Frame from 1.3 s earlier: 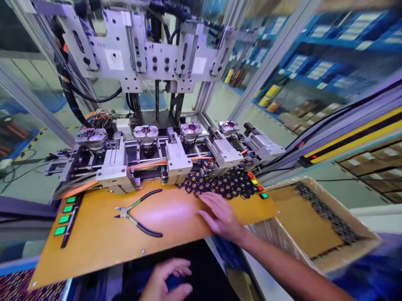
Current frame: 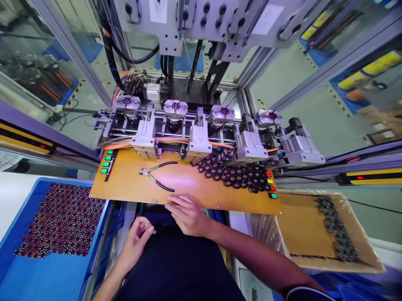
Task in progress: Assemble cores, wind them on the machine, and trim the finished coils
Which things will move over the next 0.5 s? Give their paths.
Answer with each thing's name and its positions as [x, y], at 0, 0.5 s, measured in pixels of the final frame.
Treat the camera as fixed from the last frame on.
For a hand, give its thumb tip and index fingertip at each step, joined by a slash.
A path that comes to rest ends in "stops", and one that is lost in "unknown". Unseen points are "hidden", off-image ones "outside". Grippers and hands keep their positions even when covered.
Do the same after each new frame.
left hand: [154, 225]/[152, 228] [143, 229]/[145, 226]
right hand: [174, 211]/[164, 204] [160, 185]/[159, 171]

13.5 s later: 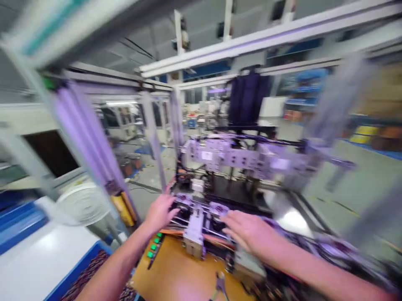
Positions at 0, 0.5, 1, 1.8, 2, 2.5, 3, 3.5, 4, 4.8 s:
copper-wound stator: [183, 199] [183, 198] [182, 199] [186, 198] [186, 197] [170, 259] [179, 276] stops
copper-wound stator: [218, 208] hidden hidden outside outside [200, 297] [179, 271] stops
copper-wound stator: hidden hidden hidden [268, 222] [268, 222] [268, 222] [268, 222] [267, 218] [280, 219] [181, 279]
copper-wound stator: hidden hidden hidden [337, 243] [337, 243] [337, 243] [337, 243] [339, 242] [345, 243] [190, 274]
left hand: [181, 211]/[180, 205] [183, 202]/[183, 197] [181, 202]/[182, 196] [185, 200]/[186, 194] [188, 199]/[188, 194] [176, 259]/[173, 266] [190, 263]/[190, 256] [272, 224]/[271, 216] [287, 226]/[280, 226] [184, 293]/[178, 269]

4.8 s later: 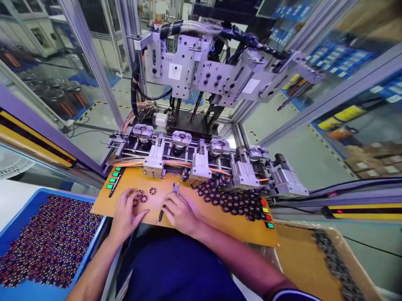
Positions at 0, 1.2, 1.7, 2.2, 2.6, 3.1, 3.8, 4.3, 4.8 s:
black and silver stator core: hidden [187, 220] [172, 208] [143, 125] stops
left hand: [146, 206]/[140, 193] [179, 229]/[180, 207] [170, 215]/[171, 197] [135, 192]/[131, 185] [137, 193]/[133, 186] [138, 193]/[134, 185] [133, 151]/[133, 141] [156, 136]/[145, 127] [181, 205]/[174, 185]
right hand: [163, 207]/[160, 208] [190, 228]/[187, 226] [174, 214]/[171, 215] [145, 128]/[143, 130] [143, 130]/[141, 131] [143, 129]/[145, 133] [177, 141]/[157, 129] [229, 218]/[221, 209] [208, 202]/[203, 203]

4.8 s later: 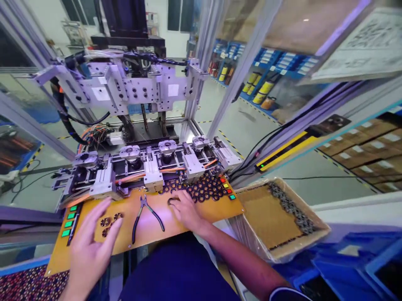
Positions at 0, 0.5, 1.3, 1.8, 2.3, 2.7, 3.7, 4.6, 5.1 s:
black and silver stator core: [172, 201] [126, 234] [126, 149] [129, 150] stops
black and silver stator core: hidden hidden hidden hidden hidden hidden [168, 206] [168, 139] [167, 143]
left hand: [128, 225]/[122, 206] [125, 244]/[127, 228] [100, 225]/[97, 216] unknown
right hand: [171, 205]/[167, 208] [130, 236]/[124, 237] [129, 151]/[128, 154] [131, 151]/[131, 155] [138, 154]/[132, 156] [173, 180]/[153, 168] [172, 208]/[169, 209] [170, 142]/[168, 144] [169, 144]/[167, 146]

